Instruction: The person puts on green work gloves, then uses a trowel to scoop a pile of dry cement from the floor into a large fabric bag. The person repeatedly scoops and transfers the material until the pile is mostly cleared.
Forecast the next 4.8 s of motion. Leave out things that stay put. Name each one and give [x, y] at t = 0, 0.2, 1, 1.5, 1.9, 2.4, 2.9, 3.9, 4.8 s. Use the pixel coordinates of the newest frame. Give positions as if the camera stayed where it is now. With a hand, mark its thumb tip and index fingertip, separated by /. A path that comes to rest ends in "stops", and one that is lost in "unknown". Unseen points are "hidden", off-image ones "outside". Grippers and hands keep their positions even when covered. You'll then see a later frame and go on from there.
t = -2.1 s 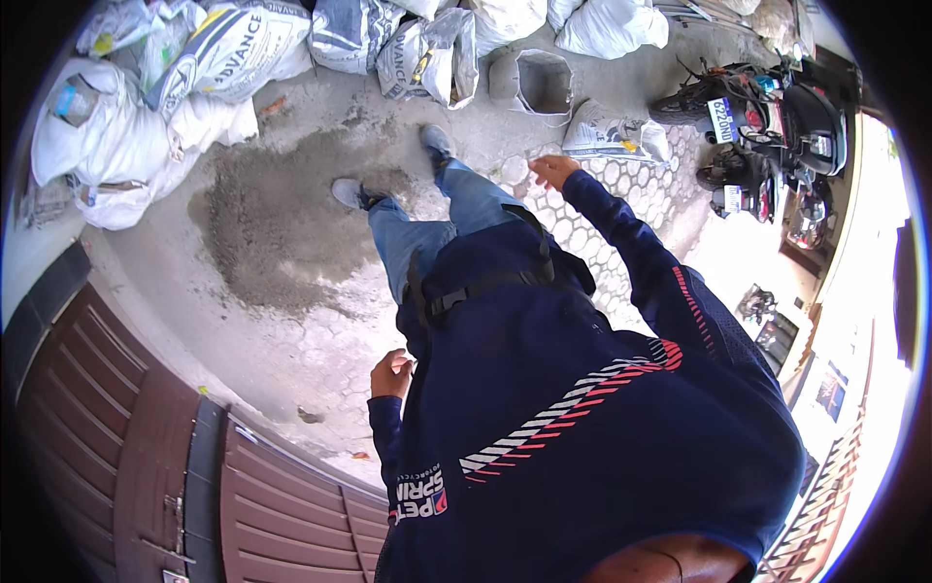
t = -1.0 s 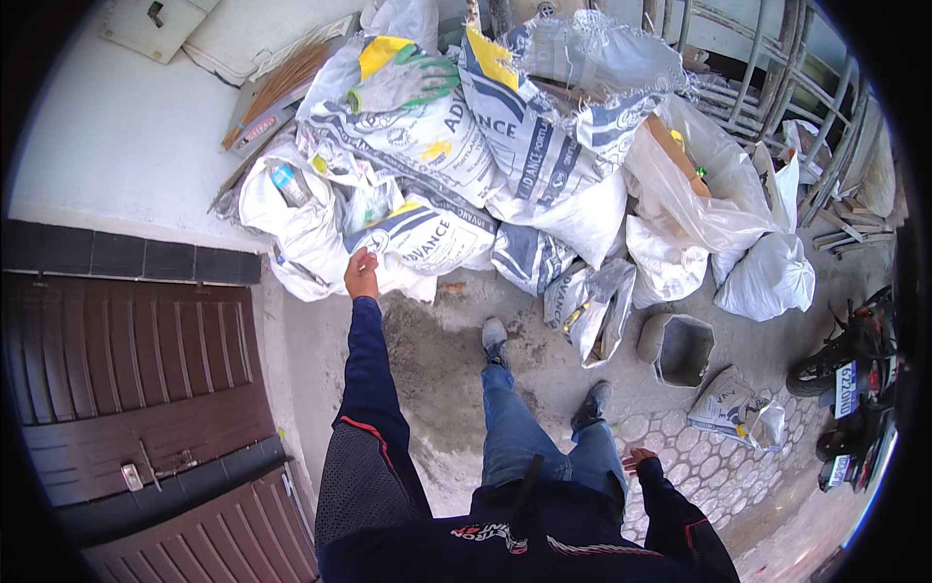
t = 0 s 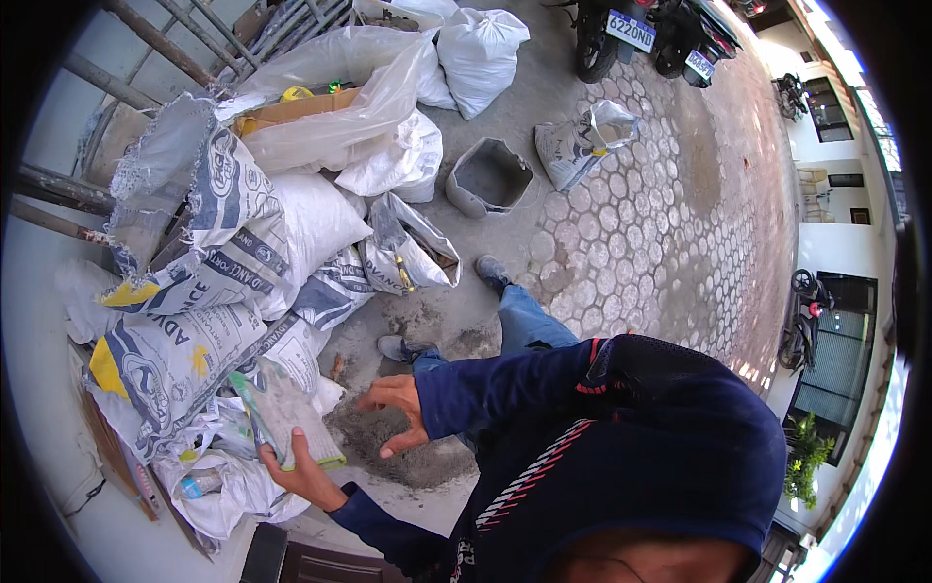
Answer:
green and white work glove: [284, 415] [436, 383] [525, 382] [540, 378] [524, 364] [546, 340] [539, 352] [555, 350] [534, 343]
green and white work glove: [277, 405] [448, 369] [531, 287] [544, 354] [532, 348] [552, 324] [542, 316] [582, 319] [559, 307]
left hand: [287, 429]/[265, 437] [399, 426]/[408, 402] [542, 389]/[537, 395] [554, 384]/[545, 386] [537, 371]/[524, 369] [545, 354]/[537, 350] [557, 361]/[551, 361] [579, 361]/[575, 360] [559, 376]/[551, 369]
right hand: [388, 452]/[362, 407] [464, 447]/[436, 411] [563, 279]/[553, 279] [543, 356]/[538, 357] [537, 372]/[528, 346] [543, 336]/[543, 335] [564, 340]/[557, 325] [588, 332]/[575, 322] [536, 342]/[530, 330]

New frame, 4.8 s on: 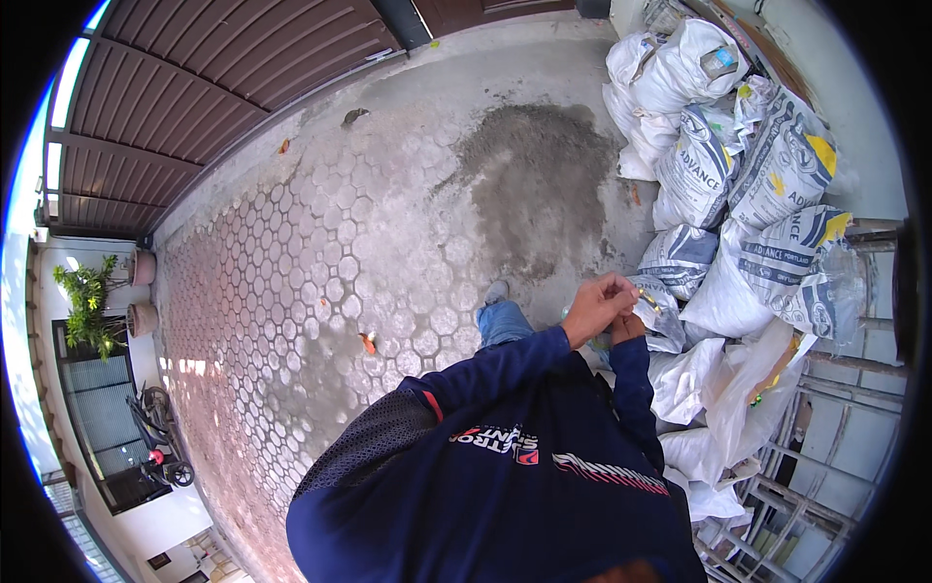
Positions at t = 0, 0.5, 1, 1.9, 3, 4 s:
green and white work glove: [574, 298] [584, 297] [573, 263] [567, 235] [527, 164] [485, 240]
green and white work glove: [587, 341] [608, 341] [604, 345] hidden hidden [535, 258]
left hand: [634, 292]/[633, 294] [561, 298]/[555, 302] [561, 256]/[573, 252] [571, 186]/[608, 191] [517, 116]/[558, 104] [525, 245]/[522, 246]
right hand: [610, 305]/[605, 310] [564, 308]/[569, 313] [552, 304]/[559, 309] [538, 289]/[547, 294] [500, 234]/[508, 228] [531, 275]/[543, 272]

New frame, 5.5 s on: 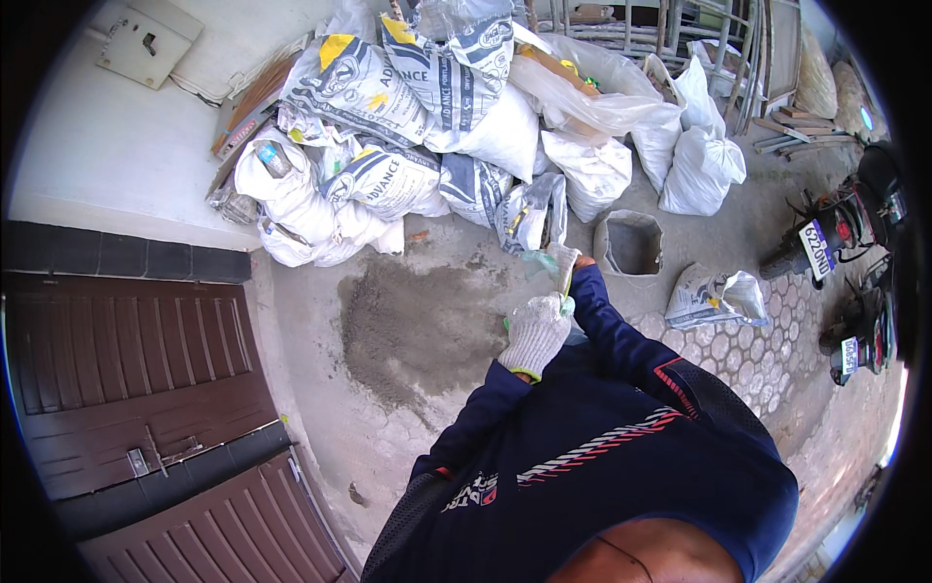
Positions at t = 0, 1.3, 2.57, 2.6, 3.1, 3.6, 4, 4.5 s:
metal trowel with yellow and black handle: [517, 220] [517, 220] [489, 254] [481, 262] [499, 515] [472, 513] [437, 533] [487, 549]
gray plastic bucket with wire handle: [629, 243] [629, 243] [628, 249] [627, 248] [597, 252] [589, 316] [554, 333] [534, 329]
green and white work glove: [536, 332] [496, 292] hidden hidden hidden hidden hidden hidden
left hand: [568, 305]/[554, 312] [527, 305]/[523, 300] [503, 271]/[498, 275] [494, 285]/[491, 288] [517, 508]/[523, 507] [486, 517]/[490, 515] [455, 543]/[461, 538] [500, 556]/[507, 558]
right hand: [569, 243]/[548, 245] [585, 239]/[561, 219] [674, 271]/[666, 275] [678, 262]/[673, 269] [662, 241]/[666, 247] [635, 259]/[642, 268] [561, 304]/[572, 296] [551, 379]/[556, 372]

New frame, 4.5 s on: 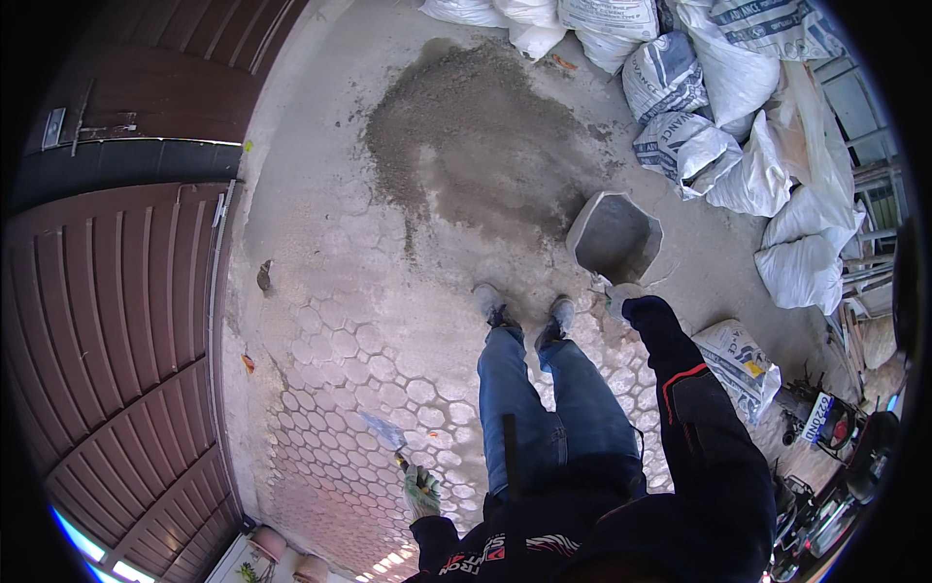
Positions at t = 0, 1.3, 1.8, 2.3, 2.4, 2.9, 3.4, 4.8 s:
metal trowel with yellow and black handle: [393, 445] [252, 119] [320, 126] [372, 120] [368, 117] [368, 146] [405, 148] [409, 210]
left hand: [407, 466]/[413, 472] [273, 160]/[276, 164] [325, 144]/[327, 151] [402, 137]/[398, 142] [394, 137]/[390, 139] [377, 187]/[381, 180] [411, 168]/[414, 162] [395, 212]/[393, 215]
right hand: [607, 301]/[613, 298] [385, 209]/[388, 205] [401, 202]/[408, 195] [396, 166]/[403, 165] [404, 146]/[406, 151] [377, 164]/[376, 171] [409, 157]/[407, 160] [468, 216]/[465, 214]

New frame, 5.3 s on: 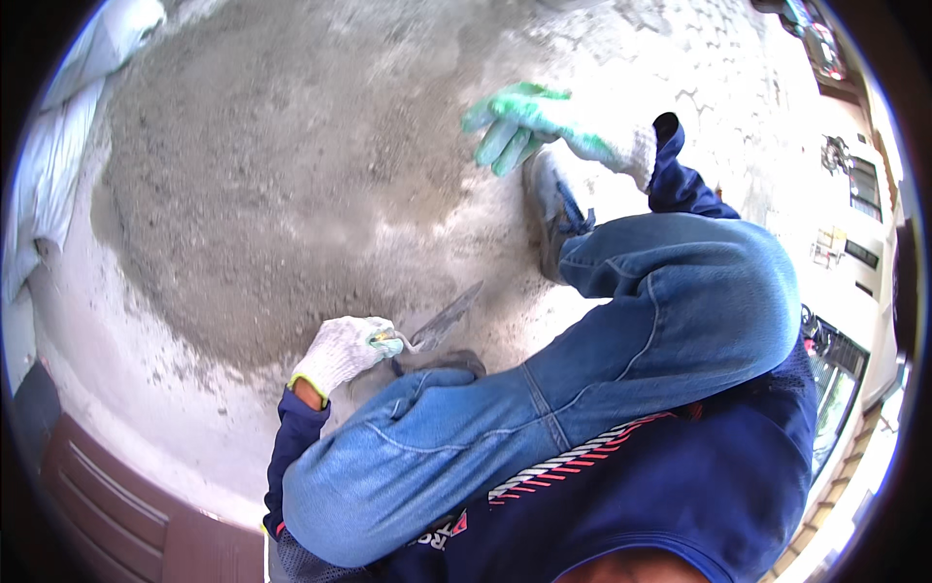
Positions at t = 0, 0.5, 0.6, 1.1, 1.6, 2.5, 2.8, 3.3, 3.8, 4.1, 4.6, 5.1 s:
metal trowel with yellow and black handle: [430, 331] [297, 142] [385, 134] [274, 150] [189, 169] [530, 80] [271, 108] outside outside [423, 7] outside [270, 37]
left hand: [397, 342]/[389, 328] [299, 179]/[307, 184] [364, 178]/[366, 183] [265, 185]/[255, 206] [198, 221]/[200, 239] [222, 330]/[201, 312] [257, 422]/[233, 407] [280, 490]/[258, 478] [222, 459]/[202, 443] [209, 453]/[194, 435] [279, 505]/[269, 496] [293, 492]/[274, 487]
right hand: [525, 92]/[482, 118] [642, 69]/[591, 84] [643, 56]/[592, 69] [576, 72]/[531, 103] [338, 179]/[339, 218] [469, 92]/[466, 103] [250, 144]/[258, 157] [491, 10]/[497, 21] outside/[532, 2] [383, 53]/[383, 57] outside [280, 86]/[290, 91]

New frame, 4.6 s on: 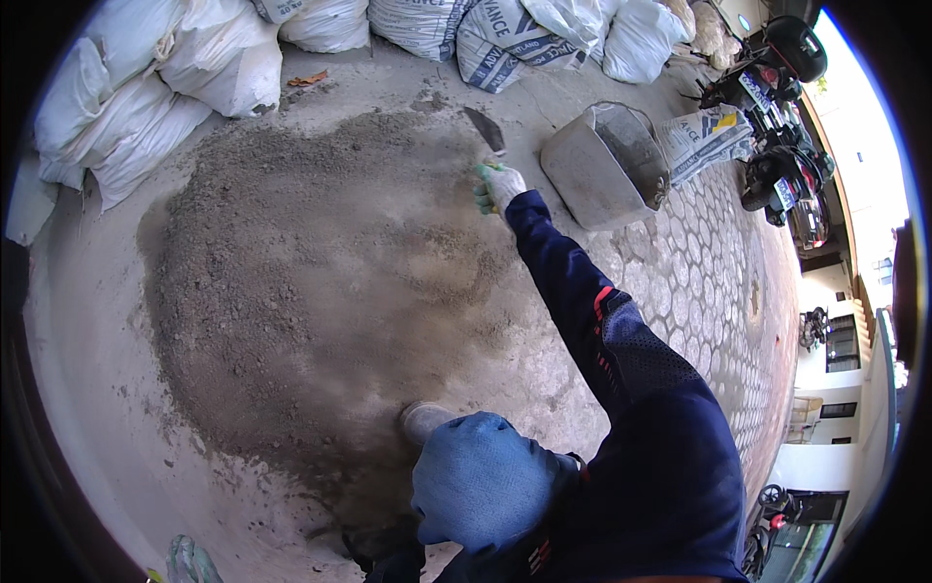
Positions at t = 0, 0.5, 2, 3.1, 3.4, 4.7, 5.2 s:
metal trowel with yellow and black handle: [491, 143] [345, 194] [312, 249] [303, 359] [285, 501] [268, 376] [251, 361]
left hand: [198, 563]/[192, 551] [219, 560]/[203, 547] [205, 541]/[188, 524] [220, 574]/[205, 563] [213, 564]/[198, 553] [253, 534]/[239, 520] [283, 450]/[294, 428]
right hand: [473, 171]/[474, 177] [337, 242]/[341, 249] [358, 290]/[355, 280] [326, 354]/[326, 358] [308, 489]/[315, 483] [303, 361]/[298, 360] [302, 371]/[287, 350]

